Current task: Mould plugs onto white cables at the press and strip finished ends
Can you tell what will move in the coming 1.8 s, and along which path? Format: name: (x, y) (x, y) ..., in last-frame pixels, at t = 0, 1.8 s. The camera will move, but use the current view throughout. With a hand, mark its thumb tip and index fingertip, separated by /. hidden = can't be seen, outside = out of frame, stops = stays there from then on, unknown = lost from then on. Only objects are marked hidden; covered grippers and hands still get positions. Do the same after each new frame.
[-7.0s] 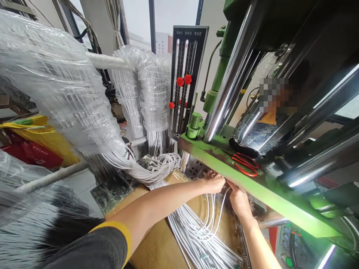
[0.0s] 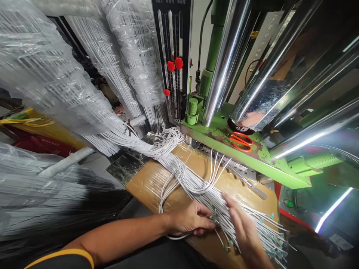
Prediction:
bunch of four white cables: (182, 228) (197, 214)
left hand: (220, 228)/(212, 231) (220, 224)/(224, 228)

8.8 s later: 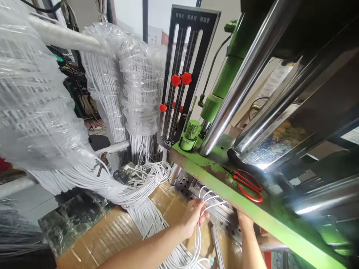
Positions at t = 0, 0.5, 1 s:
long metal jig bar: hidden (220, 215) (216, 243)
bunch of four white cables: (202, 211) (196, 210) (194, 255)
left hand: (203, 198)/(206, 204) (199, 205)/(200, 216) (200, 254)/(197, 262)

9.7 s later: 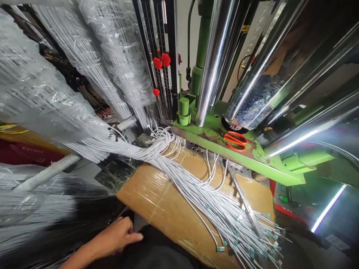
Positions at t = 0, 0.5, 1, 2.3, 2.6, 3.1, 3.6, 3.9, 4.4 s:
long metal jig bar: (242, 196) (237, 186) (249, 184) (249, 184) (244, 179) (230, 197) (226, 196) (225, 195) (227, 200)
bunch of four white cables: hidden hidden (198, 188) (178, 238) (179, 228) (178, 218) (183, 217) (183, 216) (193, 222)
left hand: (143, 228)/(136, 232) (212, 194)/(219, 193) (196, 189)/(198, 188) (219, 238)/(210, 243) (214, 221)/(210, 223) (210, 223)/(219, 226) (214, 222)/(224, 223) (215, 222)/(225, 224) (224, 208)/(220, 208)

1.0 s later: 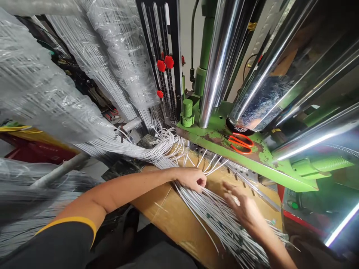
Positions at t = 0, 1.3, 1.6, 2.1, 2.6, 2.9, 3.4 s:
long metal jig bar: (252, 187) (252, 187) (249, 183) (234, 201) (229, 200) (229, 200) (231, 204)
bunch of four white cables: (201, 191) (180, 243) (181, 232) (180, 221) (186, 220) (186, 219) (195, 227)
left hand: (199, 192)/(201, 191) (222, 246)/(213, 249) (217, 227)/(213, 228) (213, 228)/(222, 232) (217, 227)/(227, 229) (218, 227)/(228, 230) (227, 214)/(223, 213)
right hand: (227, 193)/(224, 183) (224, 223)/(216, 206) (264, 197)/(260, 186) (239, 220)/(236, 209) (230, 222)/(231, 207) (232, 222)/(232, 208) (227, 221)/(232, 207)

